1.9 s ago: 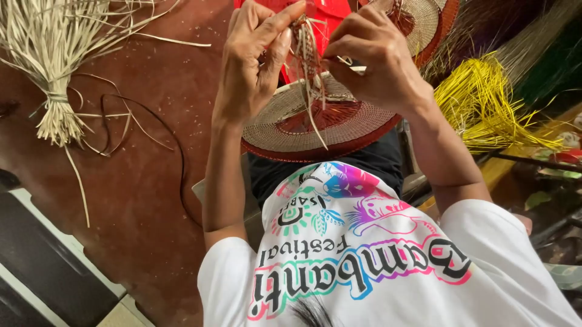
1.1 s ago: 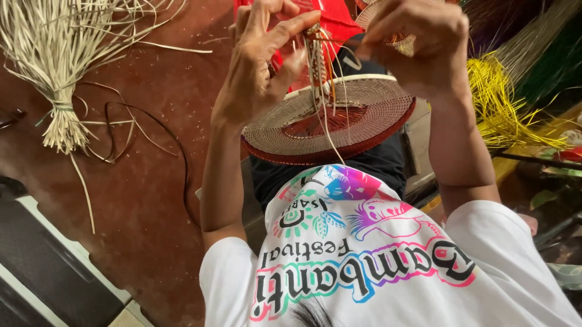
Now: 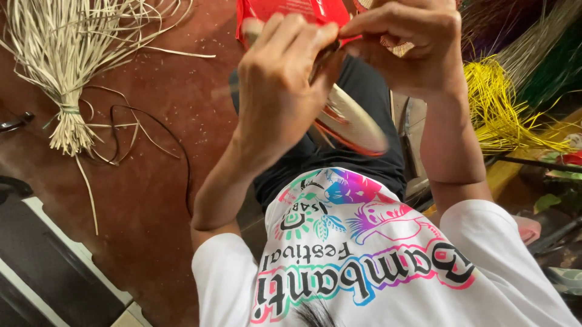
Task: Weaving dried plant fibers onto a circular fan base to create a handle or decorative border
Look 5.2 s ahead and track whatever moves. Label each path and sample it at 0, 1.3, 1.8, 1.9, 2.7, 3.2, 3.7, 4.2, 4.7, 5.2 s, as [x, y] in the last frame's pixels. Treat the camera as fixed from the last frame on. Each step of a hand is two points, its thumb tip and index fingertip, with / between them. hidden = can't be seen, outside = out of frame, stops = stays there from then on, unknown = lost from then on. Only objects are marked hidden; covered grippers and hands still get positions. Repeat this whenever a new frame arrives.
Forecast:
round red and cream woven fan with braided handle: [335, 111] [346, 112] [351, 112] [352, 111] [354, 108] [353, 107] [354, 105] [349, 106] stops
left hand: [340, 50]/[337, 27] [351, 48]/[362, 22] [357, 37]/[365, 22] [366, 38]/[368, 26] [364, 47]/[375, 25] [369, 31]/[370, 26] [358, 30]/[362, 20] [354, 34]/[357, 24] [361, 46]/[362, 31] [356, 39]/[354, 31]
right hand: [343, 47]/[346, 36] [368, 32]/[365, 20] [375, 26]/[367, 18] [376, 29]/[367, 19] [378, 31]/[371, 23] [375, 33]/[369, 32] [376, 42]/[402, 3] [359, 33]/[381, 40] [359, 39]/[362, 42] [350, 59]/[357, 58]

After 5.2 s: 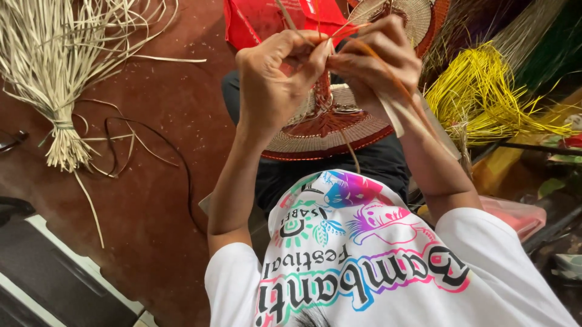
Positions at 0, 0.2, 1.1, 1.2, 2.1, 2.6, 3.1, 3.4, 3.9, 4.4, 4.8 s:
round red and cream woven fan with braided handle: [325, 118] [323, 116] [326, 92] [332, 89] [324, 100] [331, 97] [330, 98] [331, 96] [324, 98] [326, 99] [330, 97]
left hand: [327, 47]/[324, 40] [324, 50]/[321, 41] [320, 60]/[311, 58] [320, 56]/[312, 54] [331, 52]/[318, 58] [333, 47]/[335, 42] [338, 54]/[340, 53] [344, 58]/[343, 56] [331, 49]/[335, 44] [329, 74]/[329, 67] [340, 70]/[337, 55]
right hand: [326, 66]/[331, 65] [341, 57]/[334, 64] [328, 48]/[337, 43] [336, 17]/[341, 18] [336, 64]/[348, 59] [346, 54]/[343, 43] [342, 67]/[350, 51] [360, 56]/[361, 44] [343, 65]/[341, 61] [330, 85]/[339, 57] [349, 47]/[354, 53]

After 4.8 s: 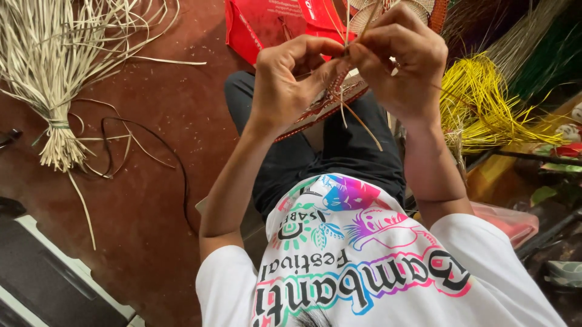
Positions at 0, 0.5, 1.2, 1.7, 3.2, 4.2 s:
round red and cream woven fan with braided handle: [335, 94] [332, 94] [340, 95] [336, 94] [333, 99] [318, 97]
left hand: [345, 68]/[343, 53] [331, 58]/[337, 47] [351, 77]/[350, 67] [342, 63]/[343, 58] [336, 57]/[332, 57] [306, 74]/[299, 68]
right hand: [353, 45]/[358, 51] [338, 65]/[340, 74] [344, 49]/[345, 37] [355, 61]/[359, 46] [344, 84]/[350, 82] [324, 113]/[321, 105]

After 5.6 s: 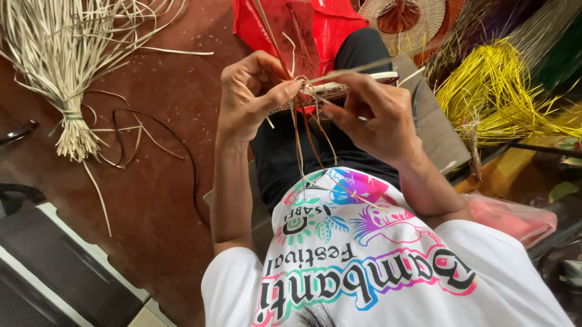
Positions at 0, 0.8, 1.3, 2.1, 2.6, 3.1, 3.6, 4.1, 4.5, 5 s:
round red and cream woven fan with braided handle: [311, 95] [306, 97] [291, 101] [288, 99] [279, 99] [288, 100] [291, 100] [298, 99] [301, 97] [313, 96]
left hand: [294, 88]/[285, 81] [291, 94]/[289, 86] [280, 112]/[268, 99] [279, 95]/[277, 86] [267, 94]/[265, 88] [274, 99]/[272, 92] [289, 113]/[278, 99] [287, 108]/[291, 89] [294, 103]/[297, 91] [333, 106]/[322, 115]
right hand: [324, 108]/[329, 77] [335, 109]/[337, 114] [310, 162]/[300, 159] [317, 125]/[308, 117] [311, 132]/[301, 127] [316, 80]/[312, 83] [286, 72]/[287, 69] [280, 79]/[284, 72] [313, 130]/[316, 113] [330, 123]/[337, 122]

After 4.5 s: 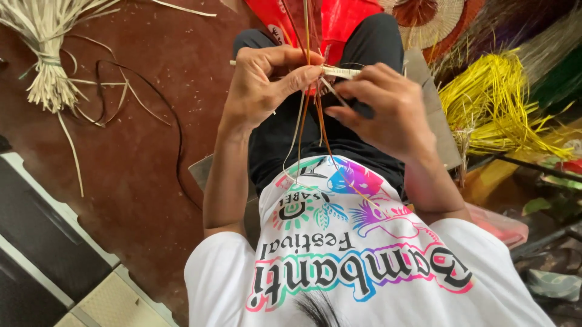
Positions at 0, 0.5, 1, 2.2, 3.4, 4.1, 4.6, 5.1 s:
round red and cream woven fan with braided handle: [324, 71] [340, 71] [350, 72] [340, 75] [331, 79] [332, 77] [332, 76] [335, 71]
left hand: [315, 76]/[320, 63] [357, 86]/[343, 94] [370, 98]/[317, 117] [352, 100]/[346, 113] [348, 119]/[358, 111] [353, 108]/[351, 116] [361, 111]/[358, 120] [365, 100]/[358, 109]
right hand: [329, 109]/[336, 91] [357, 102]/[364, 102] [337, 161]/[317, 120] [365, 111]/[369, 94] [363, 94]/[365, 85] [367, 83]/[366, 77] [363, 95]/[370, 87] [364, 129]/[362, 124]

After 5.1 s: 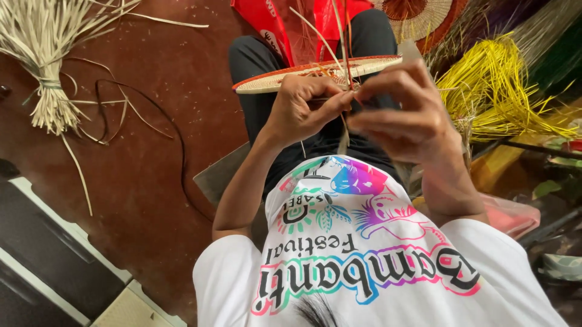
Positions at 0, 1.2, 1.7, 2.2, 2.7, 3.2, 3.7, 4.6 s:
round red and cream woven fan with braided handle: [318, 73] [319, 73] [316, 74] [320, 72] [322, 71] [313, 74] [313, 76] [299, 73]
left hand: [350, 99]/[345, 108] [345, 104]/[335, 117] [333, 109]/[318, 123] [331, 107]/[322, 120] [351, 135]/[348, 118] [346, 116]/[346, 126] [351, 116]/[350, 127] [307, 121]/[308, 109]
right hand: [352, 128]/[349, 123] [367, 98]/[362, 96] [347, 81]/[330, 67] [357, 106]/[360, 106] [337, 141]/[327, 131] [357, 80]/[357, 76] [351, 115]/[356, 108] [357, 64]/[350, 70]

